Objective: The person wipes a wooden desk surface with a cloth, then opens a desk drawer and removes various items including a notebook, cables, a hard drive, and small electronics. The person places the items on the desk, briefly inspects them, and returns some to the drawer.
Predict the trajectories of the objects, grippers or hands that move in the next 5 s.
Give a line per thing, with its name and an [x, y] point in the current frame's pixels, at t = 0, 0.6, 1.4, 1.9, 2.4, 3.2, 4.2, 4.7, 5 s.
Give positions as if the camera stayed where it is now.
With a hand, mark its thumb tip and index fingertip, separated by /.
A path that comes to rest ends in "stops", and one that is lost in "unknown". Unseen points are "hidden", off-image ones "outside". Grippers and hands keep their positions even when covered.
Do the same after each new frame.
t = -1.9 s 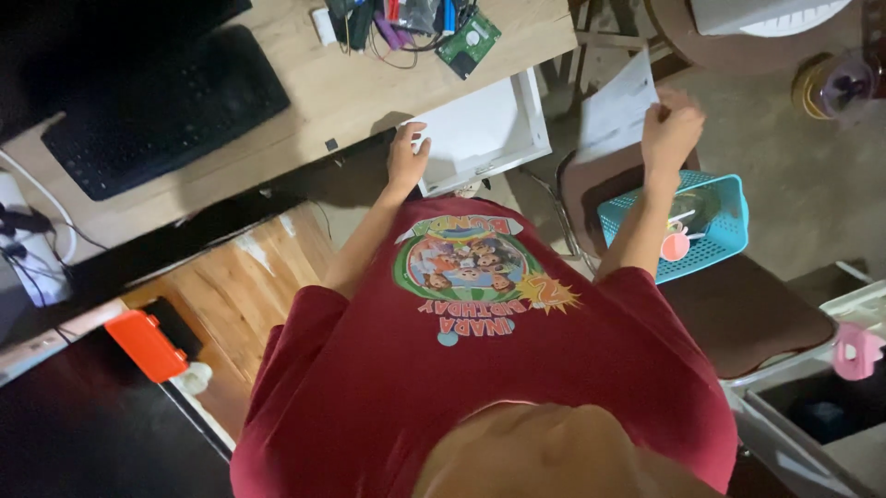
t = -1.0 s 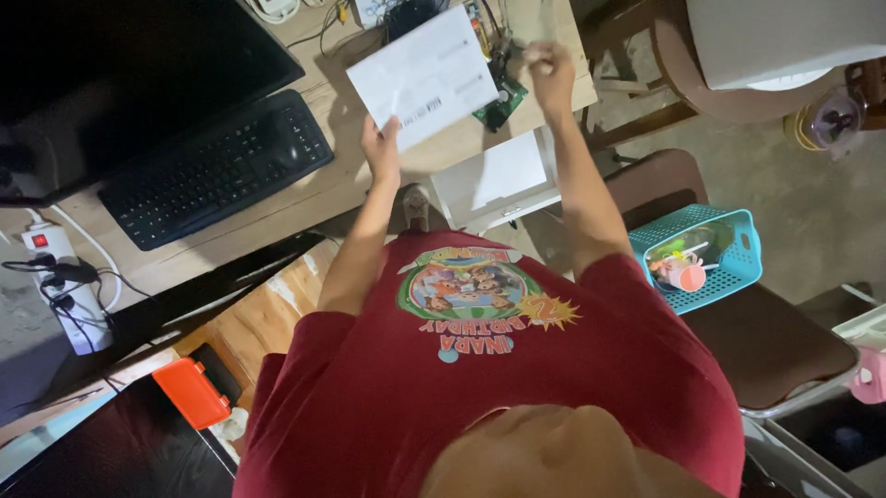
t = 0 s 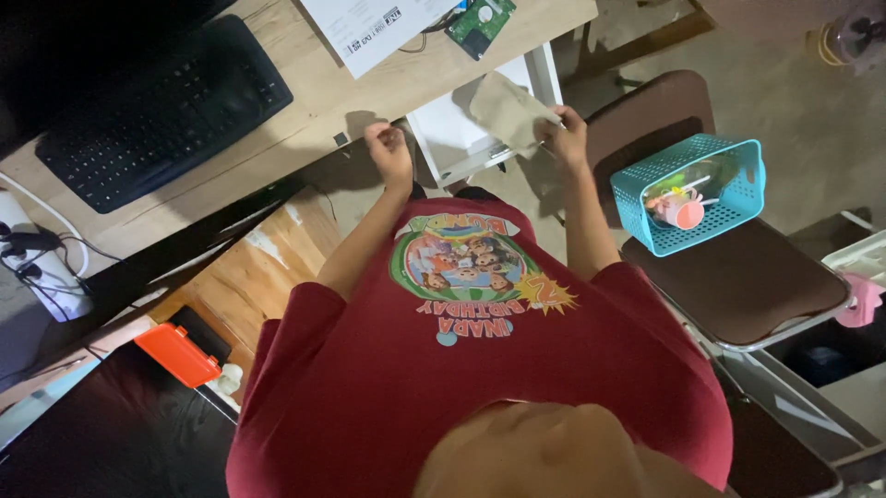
beige folded cloth: [509, 111] [424, 108] [464, 104] [496, 114] [505, 84] [528, 90] [401, 159] [546, 147] [492, 189]
left hand: [416, 135]/[385, 111] [424, 154]/[404, 125] [431, 155]/[407, 122] [428, 159]/[404, 125] [427, 166]/[404, 133] [426, 171]/[401, 131] [382, 157]/[359, 137] [414, 183]/[395, 154] [409, 189]/[390, 156]
right hand: [550, 112]/[576, 85] [443, 116]/[438, 72] [486, 125]/[472, 112] [501, 132]/[510, 119] [508, 96]/[510, 64] [534, 111]/[539, 74] [404, 167]/[388, 152] [556, 148]/[543, 124] [494, 183]/[486, 176]

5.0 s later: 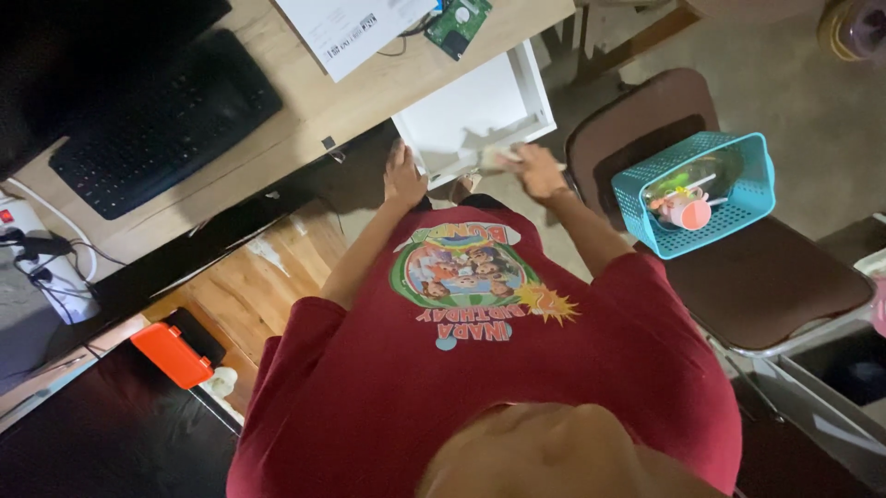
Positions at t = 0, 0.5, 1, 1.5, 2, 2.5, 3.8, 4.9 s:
white printed paper sheet: [352, 25] [352, 25] outside [445, 84] [468, 107] [462, 109] [475, 101] [475, 101]
beige folded cloth: [504, 158] [521, 25] outside stops
hard drive with green circuit board: [458, 25] [458, 25] [458, 25] [458, 25] [458, 25] [458, 25] [476, 23] [427, 88]
left hand: [426, 177]/[408, 146] [386, 110]/[375, 97] [345, 57]/[336, 47] [407, 116]/[402, 109] [427, 149]/[426, 121] [429, 150]/[422, 124] [417, 114]/[417, 89] [417, 86]/[418, 85]
right hand: [508, 164]/[500, 158] [524, 56]/[542, 21] [498, 10]/outside [502, 84]/[505, 76] [508, 100]/[509, 90] [499, 109]/[498, 85] [472, 44]/outside [498, 37]/[493, 20]

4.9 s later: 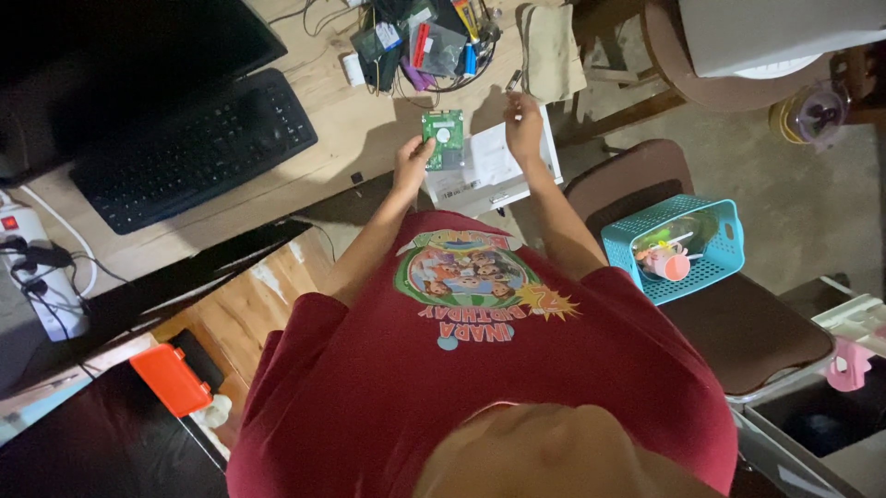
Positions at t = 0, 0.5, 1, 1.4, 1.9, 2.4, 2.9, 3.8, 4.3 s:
hard drive with green circuit board: [443, 140] [441, 132] [452, 150] [469, 171] [457, 182] [439, 174] stops
left hand: [434, 137]/[434, 136] [433, 135]/[436, 134] [446, 154]/[444, 153] [437, 167]/[432, 154] [431, 164]/[425, 151] [426, 129]/[428, 111] [406, 69]/[406, 46] [360, 80]/[354, 63] [362, 91]/[355, 73]
right hand: [509, 103]/[506, 89] [493, 96]/[499, 83] [466, 153]/[466, 150] [477, 173]/[477, 168] [473, 180]/[465, 179] [494, 94]/[495, 92] [488, 63]/[494, 51] outside [362, 7]/outside

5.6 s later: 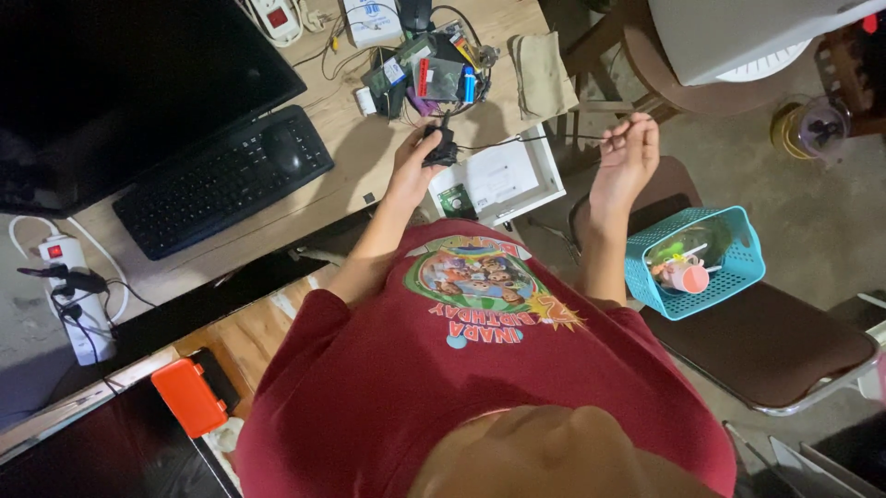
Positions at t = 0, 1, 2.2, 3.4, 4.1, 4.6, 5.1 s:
black power adapter with cable: [440, 145] [473, 128] [234, 102] [469, 152] [447, 114] [477, 147] [457, 118]
left hand: [439, 131]/[438, 126] [476, 149]/[442, 118] [228, 131]/[219, 113] [480, 152]/[471, 120] [455, 132]/[437, 97] [479, 163]/[485, 129] [460, 135]/[442, 104]
right hand: [647, 120]/[636, 117] [478, 185]/[490, 132] [806, 152]/[794, 137] [487, 155]/[491, 135] [483, 172]/[471, 148] [509, 160]/[502, 155] [479, 160]/[465, 139]

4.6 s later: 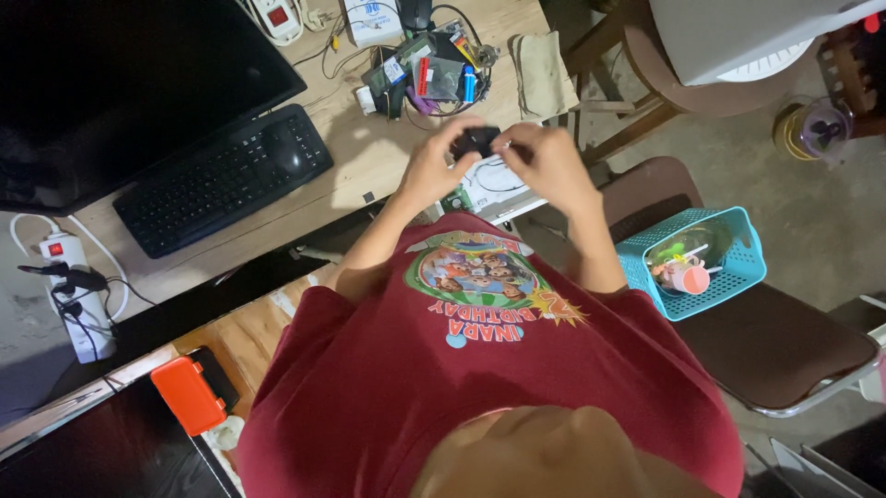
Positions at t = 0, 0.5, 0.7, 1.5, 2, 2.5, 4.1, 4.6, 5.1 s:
black power adapter with cable: [476, 141] [455, 114] [417, 99] [422, 124] [281, 105] [386, 153] [432, 147] [477, 178] [434, 175]
left hand: [477, 156]/[483, 120] [457, 125]/[439, 93] [422, 114]/[398, 84] [427, 132]/[411, 101] [263, 112]/[256, 83] [374, 142]/[376, 125] [468, 149]/[463, 121] [487, 143]/[484, 154] [452, 144]/[470, 139]
right hand: [506, 151]/[499, 146] [476, 152]/[462, 130] [466, 173]/[454, 147] [605, 103]/[598, 98] [634, 125]/[637, 124] [691, 93]/[701, 100] [648, 8]/[672, 2] [619, 36]/outside outside/[867, 25]

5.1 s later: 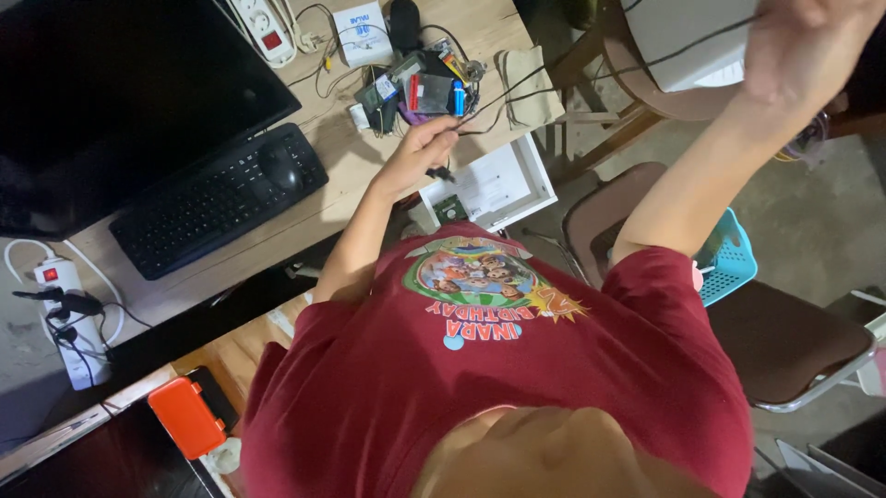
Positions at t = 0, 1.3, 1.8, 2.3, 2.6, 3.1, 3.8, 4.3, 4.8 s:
black power adapter with cable: [438, 170] [404, 158] [455, 164] [467, 155] [483, 147] [490, 142] [495, 143] [507, 138] [507, 129]
left hand: [454, 139]/[471, 134] [414, 94]/[421, 116] [436, 90]/[450, 107] [419, 86]/[436, 93] [423, 91]/[440, 92] [456, 120]/[444, 95] [451, 135]/[449, 130] [458, 148]/[458, 142] [451, 146]/[447, 140]
right hand: outside/[837, 6] [516, 125]/[500, 140] [455, 210]/[446, 143] [452, 176]/[452, 159] [470, 167]/[470, 146] [471, 152]/[471, 118] [478, 151]/[475, 121] [487, 146]/[487, 122] [489, 135]/[489, 114]

